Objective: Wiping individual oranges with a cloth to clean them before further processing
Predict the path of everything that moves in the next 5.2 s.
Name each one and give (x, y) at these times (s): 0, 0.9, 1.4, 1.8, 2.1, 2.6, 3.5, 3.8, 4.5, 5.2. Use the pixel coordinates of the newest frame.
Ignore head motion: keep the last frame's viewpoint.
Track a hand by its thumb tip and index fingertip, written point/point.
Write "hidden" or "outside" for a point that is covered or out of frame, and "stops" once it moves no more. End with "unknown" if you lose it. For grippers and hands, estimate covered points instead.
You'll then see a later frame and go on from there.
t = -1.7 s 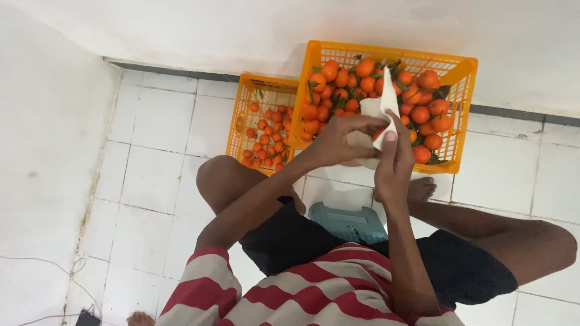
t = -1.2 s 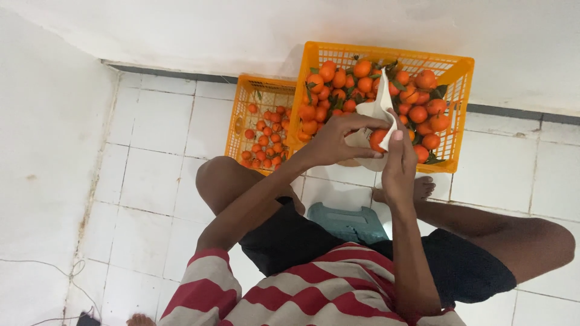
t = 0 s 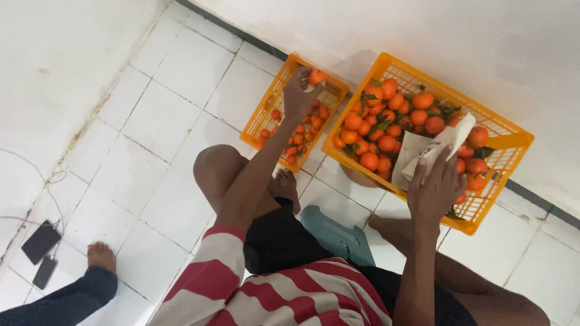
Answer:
white cloth with black lettering: (430, 154) (420, 145) (419, 145) (419, 144) (419, 144) (432, 152) (442, 167) (442, 169) (450, 172) (448, 167)
small orange: (316, 77) (289, 109) hidden hidden hidden hidden hidden hidden hidden hidden
left hand: (323, 84)/(312, 68) (302, 121)/(293, 112) (308, 127)/(302, 120) (309, 132)/(304, 122) (303, 124)/(296, 110) (309, 64)/(314, 47) (384, 150)/(381, 137) (394, 148)/(388, 135) (382, 148)/(375, 138) (394, 134)/(392, 130)

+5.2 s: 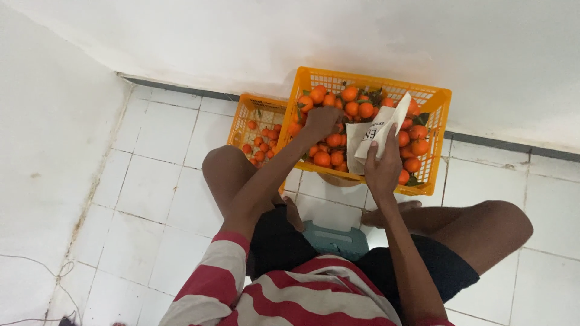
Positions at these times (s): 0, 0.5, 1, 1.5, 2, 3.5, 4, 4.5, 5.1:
white cloth with black lettering: (375, 134) (373, 134) (372, 134) (373, 134) (371, 130) (360, 126) (361, 126) (361, 121) (358, 130)
small orange with a stem: hidden hidden hidden (344, 115) (343, 102) (349, 111) (351, 112) (353, 117) (356, 122)
left hand: (338, 125)/(335, 122) (337, 124)/(335, 123) (334, 123)/(331, 124) (342, 112)/(338, 110) (337, 97)/(345, 95) (345, 106)/(351, 103) (347, 109)/(352, 105) (352, 116)/(356, 107) (354, 121)/(359, 110)
right hand: (375, 142)/(395, 122) (372, 141)/(392, 121) (372, 142)/(391, 122) (367, 142)/(392, 122) (361, 141)/(394, 114) (361, 150)/(367, 119) (363, 151)/(369, 119) (350, 144)/(365, 117) (363, 136)/(377, 117)

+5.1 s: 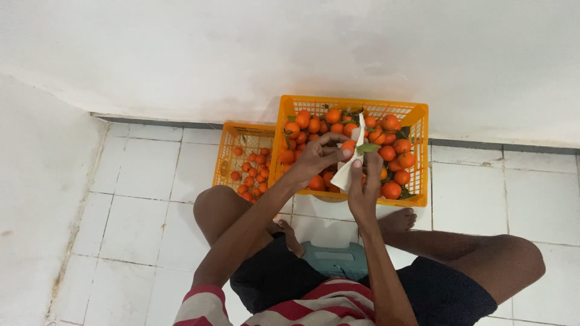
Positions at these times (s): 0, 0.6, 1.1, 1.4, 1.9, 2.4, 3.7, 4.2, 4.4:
small orange with a stem: (350, 149) (354, 151) (354, 149) (356, 157) (362, 156) (360, 151) (357, 152) (360, 157) (359, 162)
left hand: (348, 150)/(351, 137) (350, 152)/(356, 142) (353, 154)/(355, 139) (350, 156)/(356, 145) (355, 158)/(360, 145) (357, 153)/(360, 141) (350, 155)/(357, 145) (353, 163)/(358, 147) (354, 168)/(359, 151)
right hand: (358, 163)/(368, 143) (368, 160)/(368, 142) (365, 155)/(368, 140) (377, 156)/(373, 142) (377, 164)/(379, 147) (380, 155)/(376, 141) (367, 164)/(373, 146) (378, 167)/(378, 144) (379, 165)/(375, 144)

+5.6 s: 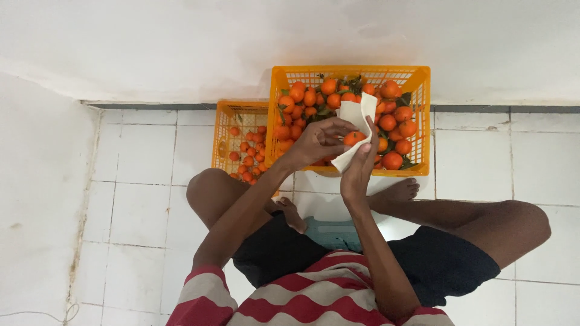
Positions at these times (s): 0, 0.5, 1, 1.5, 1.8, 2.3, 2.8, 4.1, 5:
white cloth with black lettering: (357, 129) (363, 123) (351, 113) (365, 118) (347, 121) (355, 119) (342, 129) (348, 126) (359, 120)
small orange with a stem: (354, 139) (363, 145) (349, 125) (358, 152) (356, 132) (347, 131) (358, 154) (361, 141) (356, 153)
left hand: (351, 147)/(355, 128) (357, 155)/(364, 129) (344, 137)/(344, 115) (356, 165)/(360, 141) (355, 146)/(355, 120) (347, 141)/(349, 116) (355, 167)/(364, 139) (361, 154)/(367, 126) (353, 163)/(362, 138)
right hand: (375, 143)/(376, 117) (390, 129)/(387, 118) (353, 140)/(368, 116) (384, 135)/(401, 114) (374, 136)/(374, 116) (357, 147)/(361, 121) (375, 132)/(368, 114) (381, 130)/(377, 116) (379, 130)/(381, 114)

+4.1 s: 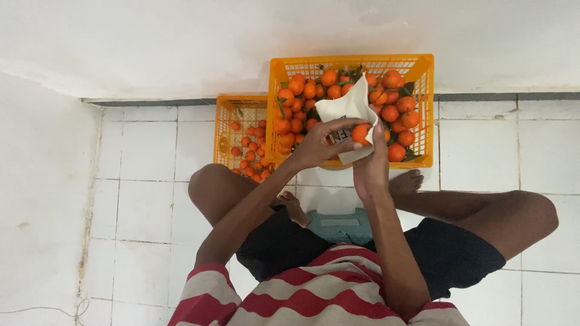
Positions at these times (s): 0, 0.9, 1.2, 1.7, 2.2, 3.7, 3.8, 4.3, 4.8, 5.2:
white cloth with black lettering: (348, 118) (359, 112) (356, 112) (356, 115) (346, 115) (351, 115) (348, 119) (352, 118) (355, 116) (357, 114)
small orange with a stem: (362, 133) (357, 145) (360, 128) (355, 128) (348, 129) (360, 142) (357, 133) (356, 133) (355, 128) (350, 130)
left hand: (362, 146)/(367, 118) (353, 156)/(363, 131) (354, 139)/(359, 115) (348, 134)/(355, 116) (338, 125)/(350, 117) (359, 155)/(363, 128) (356, 144)/(357, 120) (354, 142)/(352, 119) (355, 141)/(355, 115) (349, 142)/(350, 118)
right hand: (382, 122)/(377, 108) (379, 122)/(382, 105) (379, 122)/(375, 107) (369, 137)/(368, 111) (363, 128)/(353, 106) (382, 122)/(378, 108) (372, 123)/(373, 107) (373, 130)/(374, 107) (365, 132)/(363, 109) (360, 135)/(361, 111)

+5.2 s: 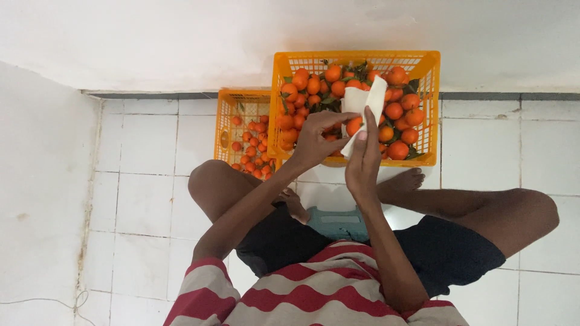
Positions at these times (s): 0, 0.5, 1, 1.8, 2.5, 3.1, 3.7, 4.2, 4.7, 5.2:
white cloth with black lettering: (363, 110) (352, 128) (356, 136) (360, 125) (352, 123) (353, 135) (361, 121) (361, 117) (370, 110) (366, 116)
small orange with a stem: (355, 127) (367, 134) (366, 145) (366, 132) (362, 119) (366, 142) (367, 129) (366, 127) (365, 125) (366, 135)
left hand: (354, 139)/(356, 114) (368, 144)/(369, 118) (364, 152)/(370, 129) (357, 142)/(360, 116) (349, 129)/(357, 108) (360, 152)/(369, 130) (366, 143)/(363, 115) (365, 138)/(368, 113) (356, 134)/(361, 113) (365, 149)/(368, 119)
right hand: (366, 132)/(367, 108) (386, 120)/(368, 111) (386, 125)/(366, 117) (382, 126)/(382, 105) (365, 130)/(366, 116) (382, 125)/(362, 130) (386, 123)/(367, 119) (386, 117)/(364, 116) (386, 122)/(376, 106) (388, 121)/(382, 103)

